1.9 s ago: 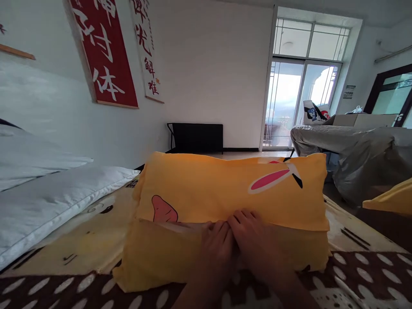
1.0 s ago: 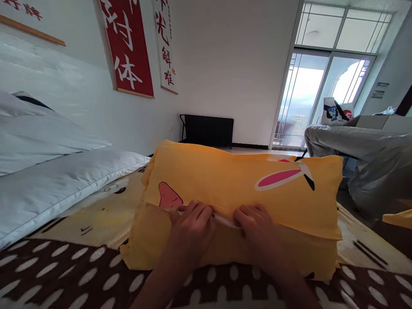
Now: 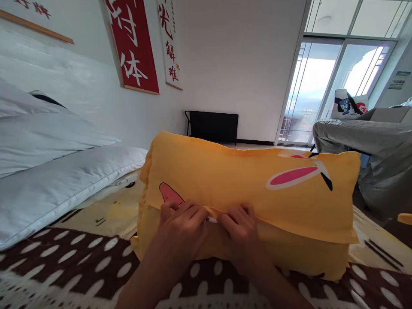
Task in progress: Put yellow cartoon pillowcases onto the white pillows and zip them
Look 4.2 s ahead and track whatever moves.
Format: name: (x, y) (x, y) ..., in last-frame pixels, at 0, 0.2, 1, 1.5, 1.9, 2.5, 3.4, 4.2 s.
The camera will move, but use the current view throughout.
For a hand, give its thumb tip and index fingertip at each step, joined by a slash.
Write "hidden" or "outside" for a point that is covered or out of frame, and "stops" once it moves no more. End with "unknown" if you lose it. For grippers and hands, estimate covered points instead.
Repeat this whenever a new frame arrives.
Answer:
left hand: (199, 218)/(201, 227) (184, 207)/(187, 213) (184, 202)/(185, 206) (173, 200)/(169, 208) (181, 201)/(182, 200) (179, 201)/(171, 203) (177, 199)/(170, 209) (180, 200)/(184, 197)
right hand: (225, 220)/(221, 229) (227, 218)/(223, 228) (229, 216)/(225, 225) (231, 215)/(226, 225) (230, 214)/(226, 225) (230, 215)/(226, 226) (230, 213)/(227, 223) (243, 211)/(240, 219)

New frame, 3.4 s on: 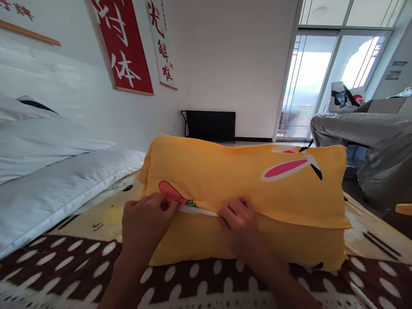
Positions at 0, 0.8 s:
left hand: (171, 201)/(165, 211) (175, 202)/(179, 198)
right hand: (226, 212)/(223, 223) (240, 210)/(236, 219)

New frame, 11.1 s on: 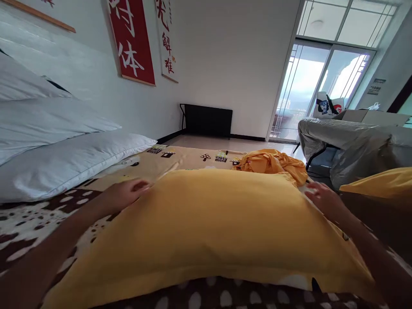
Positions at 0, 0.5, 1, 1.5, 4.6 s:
pillow in yellow cartoon pillowcase: (219, 227) (223, 222) (222, 222) (228, 210) hidden
left hand: (150, 188)/(150, 189) (228, 172)/(223, 174) (190, 170)/(185, 182) (215, 171)/(216, 171) unknown
right hand: (303, 193)/(303, 191) (229, 173)/(232, 174) unknown

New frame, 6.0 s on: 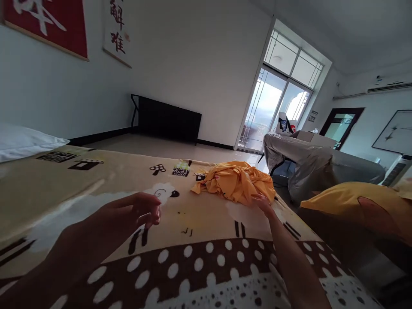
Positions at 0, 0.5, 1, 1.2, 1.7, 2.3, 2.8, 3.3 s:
yellow cartoon pillowcase: (235, 182) (224, 176) (182, 244) (179, 247) (176, 251) (172, 279) (179, 276) (172, 276)
right hand: (250, 193)/(251, 192) (203, 189)/(199, 190) (177, 268)/(168, 267) (214, 222)/(210, 216) (222, 214)/(218, 210) outside (214, 226)/(216, 195) (221, 223)/(221, 225)

